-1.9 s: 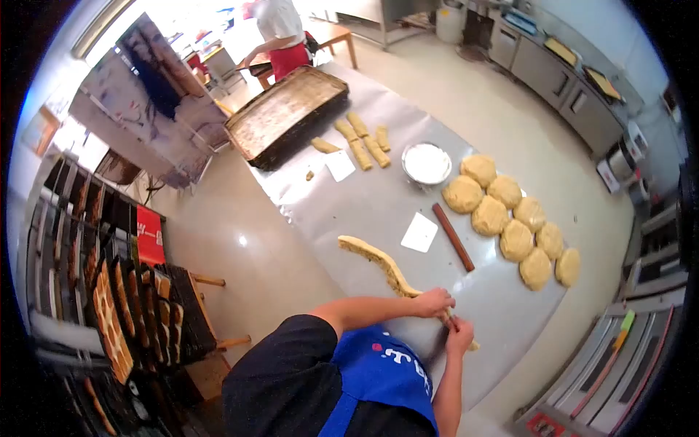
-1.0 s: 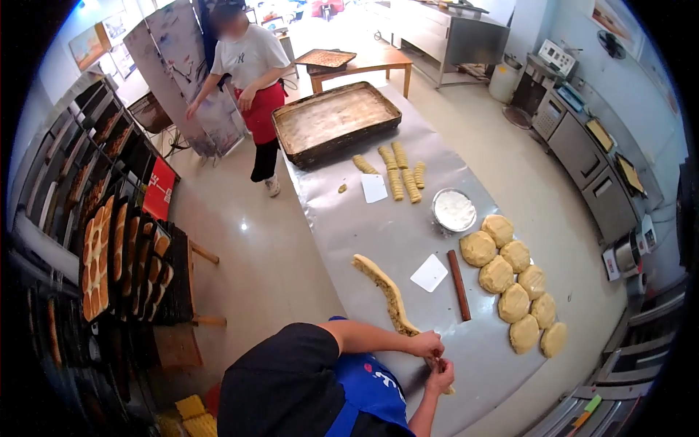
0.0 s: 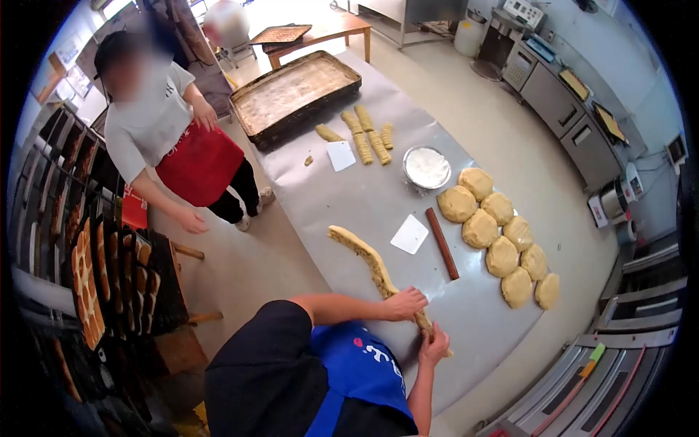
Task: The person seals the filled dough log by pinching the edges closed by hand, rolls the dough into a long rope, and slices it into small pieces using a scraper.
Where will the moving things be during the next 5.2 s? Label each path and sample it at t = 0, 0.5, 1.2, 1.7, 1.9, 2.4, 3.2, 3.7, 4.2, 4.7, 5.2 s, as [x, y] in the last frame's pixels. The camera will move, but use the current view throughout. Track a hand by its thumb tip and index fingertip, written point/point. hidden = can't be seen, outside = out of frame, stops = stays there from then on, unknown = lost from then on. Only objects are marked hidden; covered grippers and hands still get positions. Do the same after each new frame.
left hand: [416, 317]/[423, 307] [414, 315]/[417, 311] [419, 311]/[428, 306] [406, 317]/[421, 292] [398, 311]/[414, 286] [413, 302]/[418, 292] [420, 305]/[426, 299] [408, 298]/[411, 292] [413, 299]/[415, 295] [409, 305]/[418, 296] [417, 309]/[419, 306]
right hand: [425, 332]/[435, 324] [421, 323]/[431, 317] [421, 317]/[428, 313] [423, 315]/[423, 314] [418, 318]/[427, 310] [415, 311]/[425, 303] [420, 311]/[425, 306] [418, 307]/[422, 302] [412, 301]/[417, 298] [419, 306]/[424, 300] [427, 313]/[432, 310]

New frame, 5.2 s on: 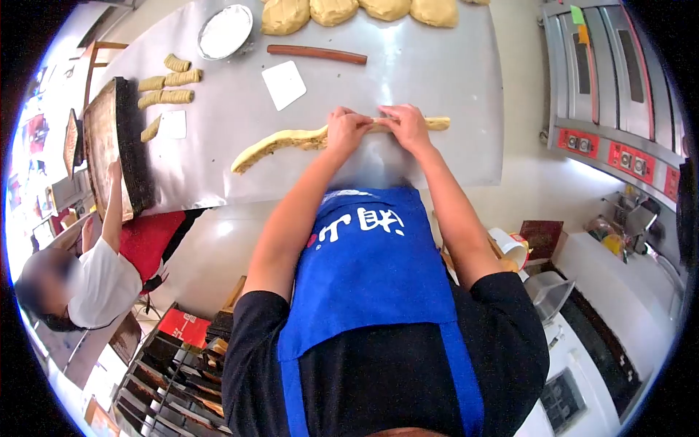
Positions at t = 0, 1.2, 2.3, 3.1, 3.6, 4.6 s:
long filled dough log: [339, 132] [263, 156] [308, 150] [321, 127] stops
left hand: [370, 125]/[369, 120] [208, 177]/[209, 174] [339, 110]/[373, 109] [328, 129]/[312, 107] [342, 122]/[338, 118] [329, 127]/[326, 123]
right hand: [381, 120]/[382, 112] [221, 70]/[215, 45] [348, 97]/[350, 74] [342, 133]/[340, 111] [348, 125]/[350, 119] [338, 128]/[336, 121]

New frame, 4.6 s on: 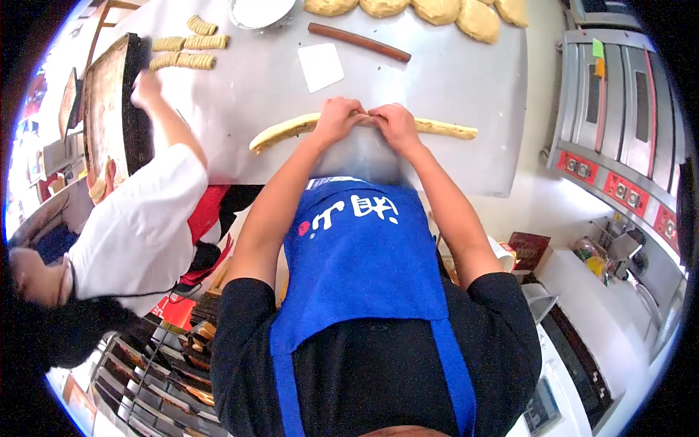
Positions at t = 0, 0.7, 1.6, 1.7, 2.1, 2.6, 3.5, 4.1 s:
long filled dough log: [364, 119] [359, 122] [351, 120] [353, 120] [351, 119] [348, 115] [342, 119] [320, 116]
left hand: [363, 118]/[360, 114] [341, 131]/[332, 101] [350, 118]/[346, 114] [349, 121]/[345, 111] [329, 125]/[308, 93] [335, 113]/[330, 106] [311, 136]/[285, 107] [287, 133]/[269, 104]
right hand: [373, 120]/[371, 113] [362, 124]/[363, 107] [351, 116]/[353, 109] [350, 118]/[351, 112] [342, 129]/[339, 107] [340, 120]/[339, 104] [330, 131]/[324, 101] [308, 127]/[297, 101]

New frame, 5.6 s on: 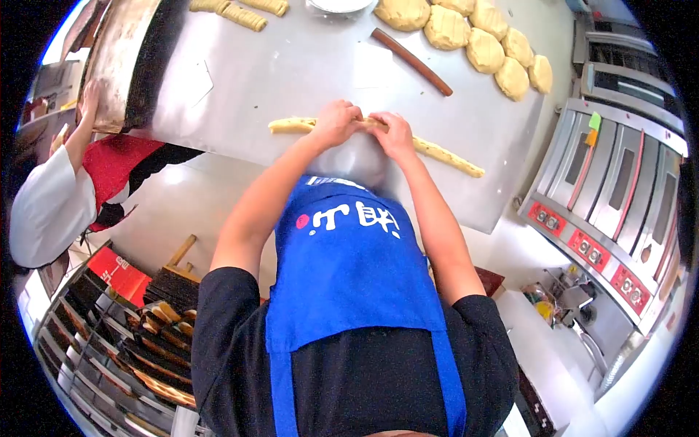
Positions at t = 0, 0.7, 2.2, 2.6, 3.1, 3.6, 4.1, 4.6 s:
left hand: [364, 127]/[359, 118] [360, 125]/[357, 114] [334, 124]/[328, 118] [343, 133]/[344, 115] [349, 132]/[347, 120] [348, 129]/[346, 123] [336, 133]/[334, 122] [330, 123]/[328, 120]
right hand: [370, 127]/[372, 118] [369, 122]/[371, 112] [343, 129]/[339, 111] [355, 132]/[355, 108] [356, 130]/[354, 117] [352, 129]/[350, 121] [345, 132]/[345, 118] [343, 136]/[339, 114]

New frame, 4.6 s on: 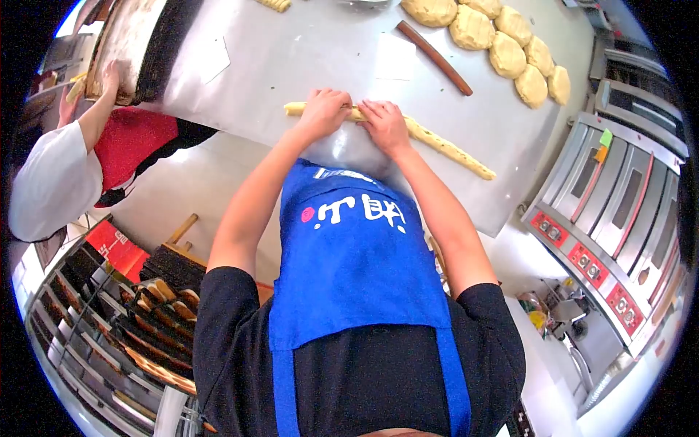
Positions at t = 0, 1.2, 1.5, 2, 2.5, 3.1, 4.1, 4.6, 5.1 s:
left hand: [348, 110]/[346, 107] [357, 118]/[355, 110] [360, 116]/[359, 108] [371, 122]/[372, 106] [350, 120]/[350, 111] [353, 114]/[354, 101] [364, 113]/[363, 105] [354, 116]/[355, 101] [340, 119]/[340, 103]
right hand: [360, 124]/[358, 102] [365, 117]/[363, 111] [377, 114]/[376, 105] [385, 115]/[383, 108] [377, 122]/[378, 102] [359, 119]/[357, 106] [374, 117]/[376, 102] [365, 116]/[365, 109] [429, 130]/[430, 119]

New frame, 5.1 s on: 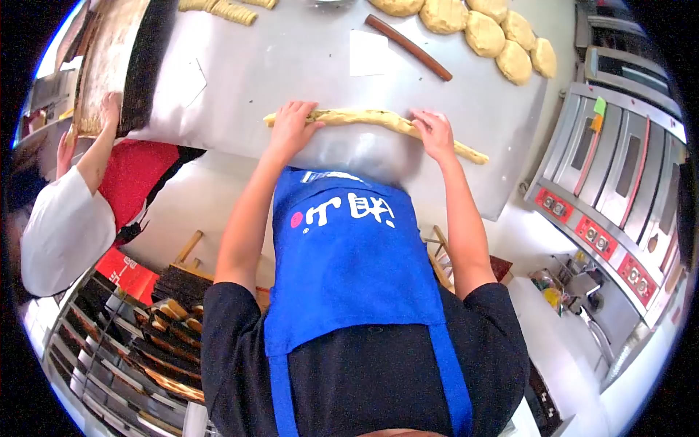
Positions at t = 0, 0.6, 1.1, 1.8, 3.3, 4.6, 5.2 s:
long filled dough log: [378, 118] [382, 118] [379, 117] [376, 119] [364, 115] stops
left hand: [320, 123]/[317, 108] [320, 129]/[318, 110] [318, 125]/[316, 110] [308, 125]/[305, 113] [290, 121]/[290, 114] [287, 129]/[283, 112] [294, 122]/[293, 105]
right hand: [412, 121]/[411, 110] [400, 124]/[401, 115] [378, 113]/[378, 107] [328, 119]/[328, 101] [299, 124]/[296, 112] [298, 114]/[297, 112] [301, 122]/[296, 110]

